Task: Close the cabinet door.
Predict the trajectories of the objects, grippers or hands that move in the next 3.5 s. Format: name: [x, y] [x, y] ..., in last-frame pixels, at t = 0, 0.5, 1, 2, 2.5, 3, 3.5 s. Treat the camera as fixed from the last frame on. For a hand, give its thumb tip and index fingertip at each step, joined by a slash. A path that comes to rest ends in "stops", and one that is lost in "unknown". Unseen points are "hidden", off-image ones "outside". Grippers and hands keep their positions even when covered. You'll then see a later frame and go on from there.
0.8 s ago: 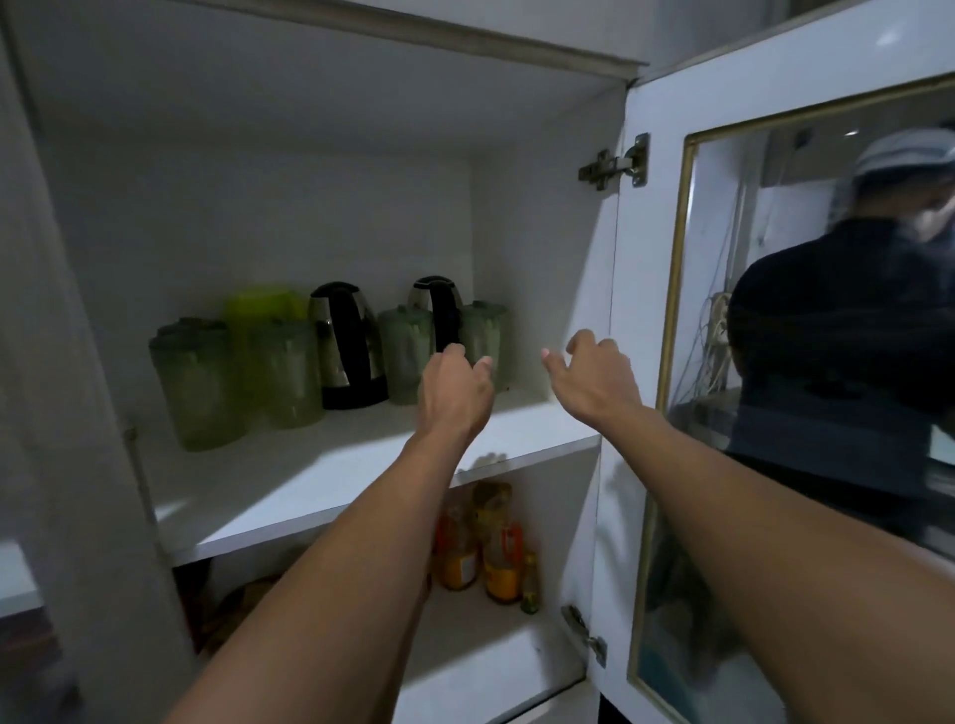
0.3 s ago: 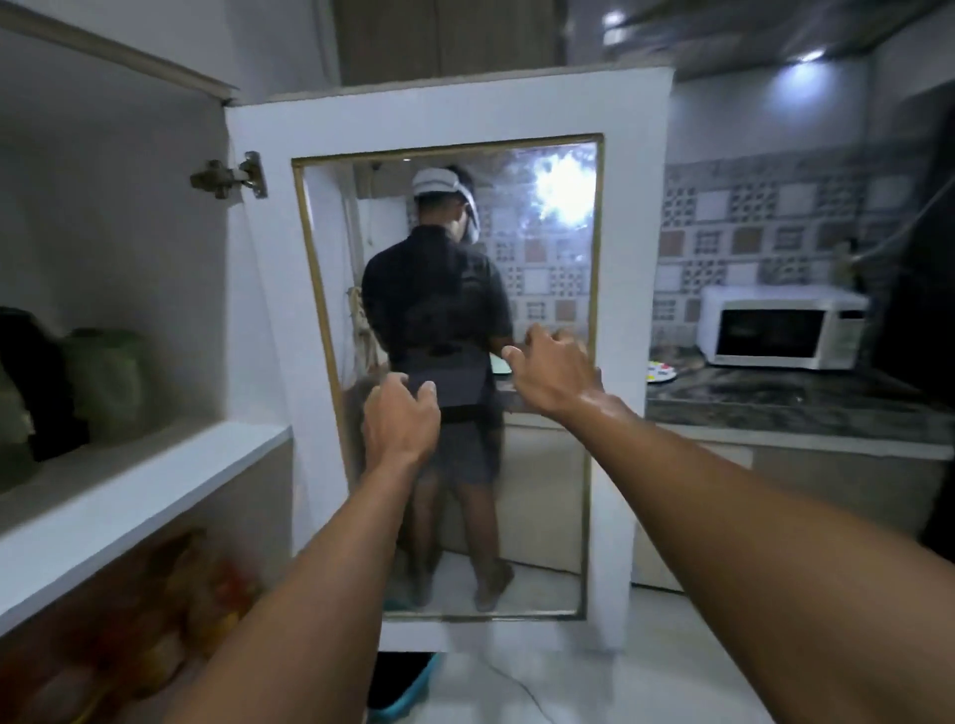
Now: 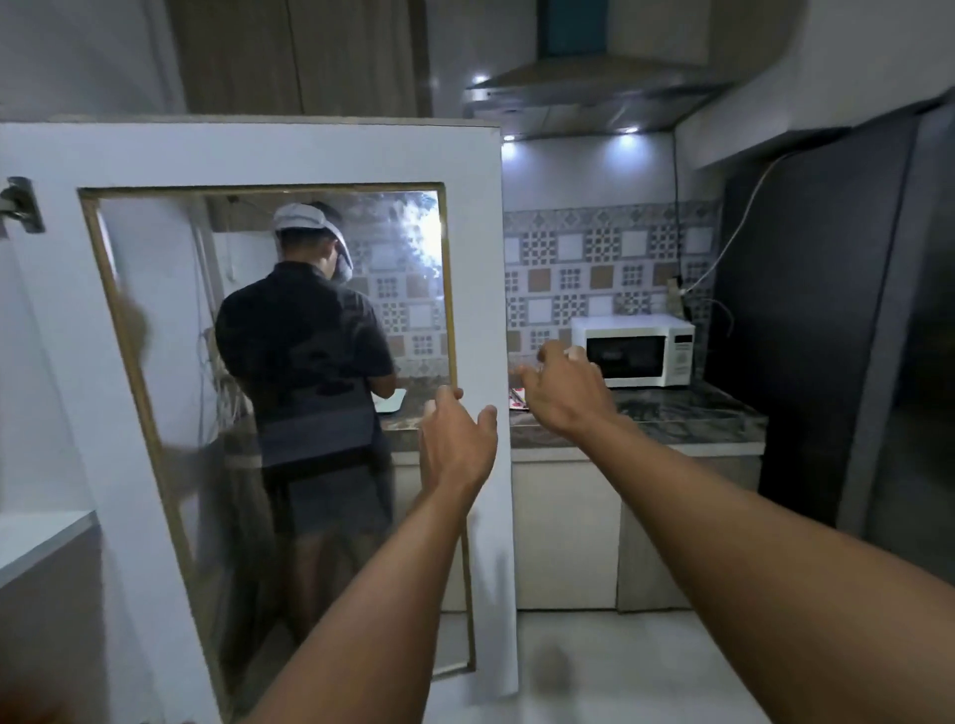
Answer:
wood-framed glass cabinet door: [295, 440] [295, 440] [315, 439] outside outside outside outside
left hand: [485, 402]/[458, 390] [521, 385]/[475, 362] [541, 407]/[470, 383] unknown
right hand: [522, 363]/[543, 355] [508, 318]/[522, 311] [502, 323]/[506, 322] unknown

